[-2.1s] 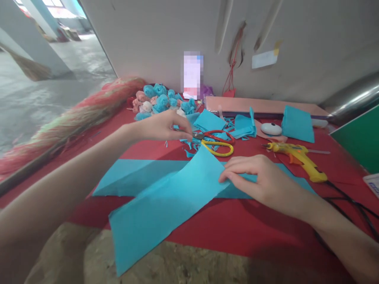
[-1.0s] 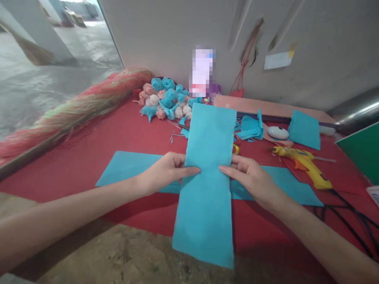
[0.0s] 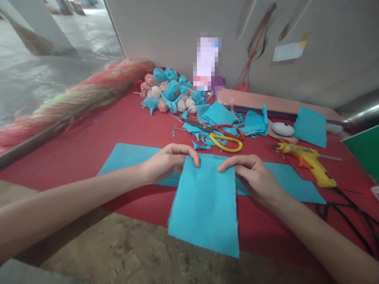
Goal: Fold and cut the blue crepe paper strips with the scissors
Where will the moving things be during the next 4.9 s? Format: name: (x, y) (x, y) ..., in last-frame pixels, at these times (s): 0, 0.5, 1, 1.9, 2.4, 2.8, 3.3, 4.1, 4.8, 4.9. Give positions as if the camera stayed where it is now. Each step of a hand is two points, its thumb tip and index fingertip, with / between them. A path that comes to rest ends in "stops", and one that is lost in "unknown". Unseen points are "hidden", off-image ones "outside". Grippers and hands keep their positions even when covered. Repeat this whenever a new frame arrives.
folded blue crepe paper strip: (207, 202) (213, 187) (215, 186) (216, 186) (213, 188) (215, 183) (225, 211) (212, 195) (207, 193) (205, 186)
left hand: (195, 163)/(197, 166) (189, 163)/(192, 166) (199, 206)/(206, 198) (198, 206)/(205, 203) (202, 193)/(204, 153) (209, 192)/(215, 175) (212, 212)/(222, 183) (201, 185)/(217, 165) (194, 174)/(202, 161) (191, 167)/(196, 153)
right hand: (226, 170)/(219, 171) (236, 168)/(226, 166) (237, 170)/(227, 170) (239, 171)/(228, 173) (239, 171)/(232, 177) (244, 166)/(236, 170) (234, 191)/(227, 183) (221, 196)/(214, 175) (224, 189)/(218, 181) (230, 179)/(230, 179)

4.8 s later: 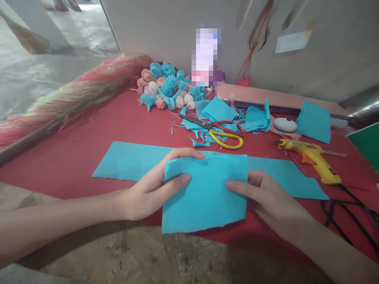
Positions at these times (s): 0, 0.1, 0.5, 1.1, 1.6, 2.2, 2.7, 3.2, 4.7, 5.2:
folded blue crepe paper strip: (206, 192) (203, 185) (204, 178) (202, 175) (195, 229) (189, 205) (195, 195) (193, 200) (212, 195) (224, 213)
left hand: (192, 173)/(201, 159) (189, 166)/(195, 151) (184, 161)/(191, 143) (184, 164)/(190, 142) (213, 196)/(210, 183) (204, 176)/(201, 166) (203, 169)/(201, 157) (204, 171)/(199, 161) (198, 175)/(201, 162) (203, 188)/(207, 200)
right hand: (224, 188)/(218, 179) (230, 177)/(230, 177) (240, 163)/(237, 173) (249, 159)/(238, 167) (224, 189)/(216, 207) (237, 193)/(246, 216) (207, 165)/(215, 177) (201, 164)/(208, 180) (212, 151)/(214, 159) (203, 167)/(205, 172)

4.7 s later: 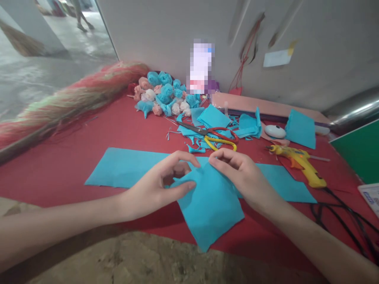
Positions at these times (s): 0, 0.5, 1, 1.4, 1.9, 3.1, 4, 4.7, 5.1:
folded blue crepe paper strip: (207, 201) (219, 219) (231, 203) (228, 208) (215, 236) (238, 200) (234, 213) (223, 215) (222, 222)
left hand: (194, 182)/(197, 169) (199, 194)/(202, 206) (185, 211)/(181, 235) (194, 174)/(185, 194) (204, 192)/(181, 208) (200, 183)/(188, 199) (200, 191)/(203, 212) (199, 187)/(207, 204) (197, 184)/(203, 202)
right hand: (207, 158)/(209, 166) (199, 174)/(201, 179) (212, 160)/(214, 166) (208, 167)/(210, 171) (196, 184)/(194, 189) (218, 154)/(218, 163) (211, 164)/(211, 171) (203, 176)/(203, 181) (202, 177)/(203, 184)

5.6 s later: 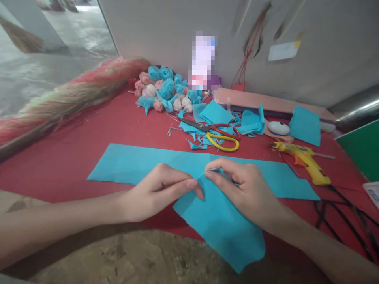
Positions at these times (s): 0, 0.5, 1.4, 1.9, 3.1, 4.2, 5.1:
folded blue crepe paper strip: (221, 221) (242, 199) (234, 214) (231, 208) (192, 202) (184, 171) (205, 153)
left hand: (198, 182)/(201, 203) (198, 186)/(199, 215) (198, 190)/(207, 206) (198, 186)/(204, 204) (203, 174)/(196, 178) (189, 143)/(194, 143) (180, 128)/(196, 140)
right hand: (205, 174)/(205, 180) (229, 147)/(228, 157) (212, 170)/(212, 177) (214, 165)/(214, 173) (212, 162)/(202, 180) (199, 181)/(199, 172) (230, 164)/(211, 157)

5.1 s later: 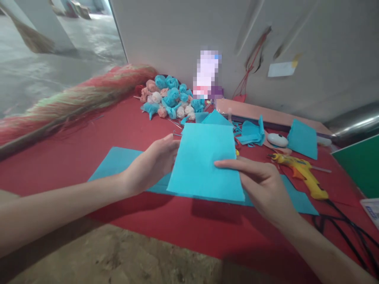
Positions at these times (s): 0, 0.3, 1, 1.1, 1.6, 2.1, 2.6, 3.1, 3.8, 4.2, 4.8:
folded blue crepe paper strip: (207, 162) (202, 163) (199, 172) (199, 171) (199, 184) (201, 183) (203, 180) (202, 180) (202, 183) (201, 185) (197, 201)
right hand: (231, 174)/(214, 166) (225, 177)/(207, 174) (212, 171)/(204, 162) (213, 170)/(206, 164) (218, 173)/(207, 174) (220, 175)/(212, 180) (220, 170)/(215, 174) (220, 170)/(216, 175) (221, 171)/(222, 184) (223, 174)/(223, 190) (222, 184)/(216, 199)

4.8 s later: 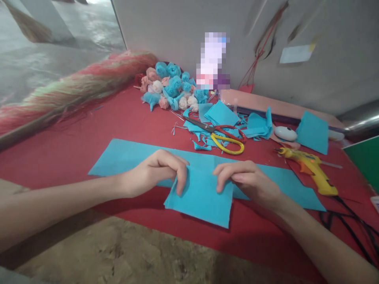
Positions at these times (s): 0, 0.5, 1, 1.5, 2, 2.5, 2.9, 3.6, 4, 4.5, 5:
folded blue crepe paper strip: (200, 196) (213, 236) (208, 221) (199, 192) (202, 196) (203, 180) (205, 178) (201, 206) (207, 195) (212, 194) (200, 220)
left hand: (181, 176)/(176, 200) (195, 200)/(184, 231) (185, 188)/(182, 205) (181, 170)/(174, 183) (183, 175)/(180, 201) (180, 169)/(184, 193) (183, 170)/(185, 194) (198, 177)/(208, 194) (196, 178)/(197, 200) (191, 164)/(193, 183) (201, 186)/(205, 203)
right hand: (226, 178)/(220, 193) (208, 191)/(201, 220) (225, 184)/(228, 211) (235, 156)/(237, 178) (207, 179)/(214, 187) (228, 147)/(231, 163) (216, 158)/(223, 173) (205, 174)/(213, 189) (211, 166)/(214, 181) (217, 161)/(224, 176) (202, 179)/(208, 196)

